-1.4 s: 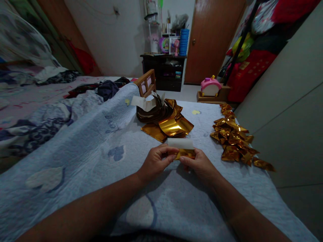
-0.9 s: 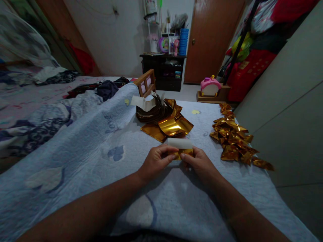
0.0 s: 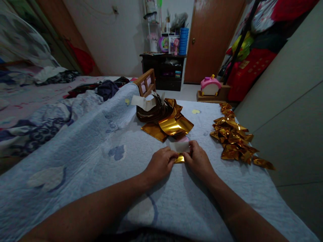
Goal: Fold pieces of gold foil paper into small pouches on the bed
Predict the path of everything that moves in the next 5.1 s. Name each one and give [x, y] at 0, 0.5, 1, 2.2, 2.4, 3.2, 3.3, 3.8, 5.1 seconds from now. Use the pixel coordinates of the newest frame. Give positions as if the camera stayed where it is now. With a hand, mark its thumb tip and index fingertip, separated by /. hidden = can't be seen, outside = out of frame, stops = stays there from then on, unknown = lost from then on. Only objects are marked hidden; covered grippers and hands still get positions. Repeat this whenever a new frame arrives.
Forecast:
right hand: [185, 153]/[185, 147] [185, 152]/[183, 153] [177, 157]/[181, 156] [193, 156]/[193, 148] [192, 153]/[190, 151] [182, 159]/[180, 161] [182, 159]/[180, 160] [179, 158]/[178, 161] [182, 158]/[180, 160]

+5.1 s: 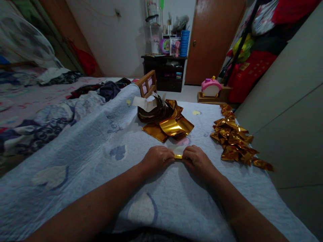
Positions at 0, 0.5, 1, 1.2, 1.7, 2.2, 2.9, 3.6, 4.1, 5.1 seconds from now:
left hand: [174, 159]/[174, 160] [174, 158]/[172, 158] [177, 161]/[179, 147] [177, 158]/[180, 152] [176, 149]/[178, 152] [174, 154]/[176, 154] [174, 153]/[177, 152] [173, 159]/[176, 159] [174, 163]/[178, 163] [175, 160]/[174, 161]
right hand: [182, 158]/[180, 161] [185, 158]/[184, 162] [187, 155]/[186, 158] [184, 156]/[183, 159] [182, 156]/[181, 158] [184, 156]/[181, 158] [181, 171]/[179, 164] [180, 165]/[177, 163] [180, 163]/[176, 163] [181, 159]/[180, 164]

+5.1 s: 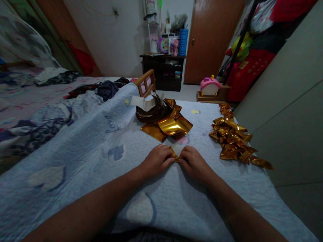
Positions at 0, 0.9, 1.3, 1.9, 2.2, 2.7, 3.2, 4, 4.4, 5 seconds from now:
left hand: [174, 159]/[173, 161] [173, 157]/[171, 160] [172, 157]/[170, 161] [172, 158]/[170, 161] [172, 157]/[170, 160] [172, 157]/[171, 159] [173, 161]/[172, 159] [171, 160]/[169, 161] [169, 158]/[169, 160] [173, 157]/[170, 154]
right hand: [180, 159]/[179, 163] [180, 159]/[180, 162] [182, 159]/[181, 160] [182, 159]/[180, 159] [181, 158]/[179, 159] [180, 159]/[175, 159] [179, 160]/[174, 161] [179, 160]/[175, 160] [179, 159]/[175, 159] [176, 158]/[175, 157]

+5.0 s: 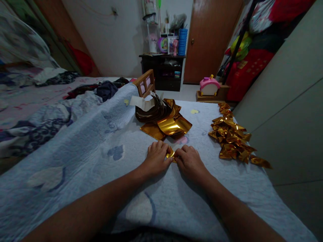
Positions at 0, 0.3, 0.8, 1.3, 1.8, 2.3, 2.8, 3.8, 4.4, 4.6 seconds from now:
gold foil sheet with white backing: [172, 154] [173, 155] [175, 155] [176, 152] [172, 147] [171, 147] [170, 147] [176, 150] [177, 156] [177, 157]
left hand: [172, 157]/[169, 154] [171, 157]/[169, 154] [170, 158]/[169, 153] [171, 160]/[177, 141] [177, 156]/[178, 147] [179, 154]/[179, 147] [178, 153]/[178, 147] [171, 162]/[178, 156] [172, 161]/[176, 164] [173, 163]/[174, 166]
right hand: [176, 158]/[174, 157] [175, 158]/[175, 155] [180, 160]/[178, 143] [180, 161]/[178, 142] [181, 155]/[181, 139] [175, 158]/[175, 160] [176, 159]/[176, 160] [181, 151]/[186, 147] [179, 156]/[178, 157] [181, 159]/[178, 161]

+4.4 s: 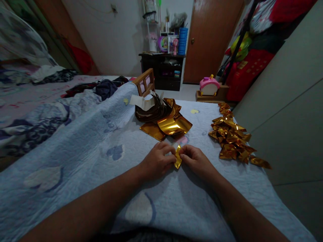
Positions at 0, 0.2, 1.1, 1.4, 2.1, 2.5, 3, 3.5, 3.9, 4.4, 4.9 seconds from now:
right hand: [179, 156]/[179, 157] [181, 159]/[178, 161] [183, 166]/[179, 166] [180, 162]/[176, 165] [179, 158]/[178, 161] stops

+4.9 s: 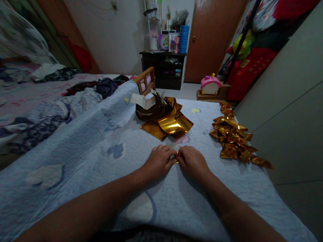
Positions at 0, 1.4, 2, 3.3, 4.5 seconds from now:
gold foil sheet with white backing: [176, 156] [178, 155] [179, 155] [172, 152] [175, 165]
right hand: [178, 156]/[180, 158] [181, 157]/[180, 154] [183, 150]/[184, 153] [179, 154]/[177, 159] [178, 156]/[179, 154]

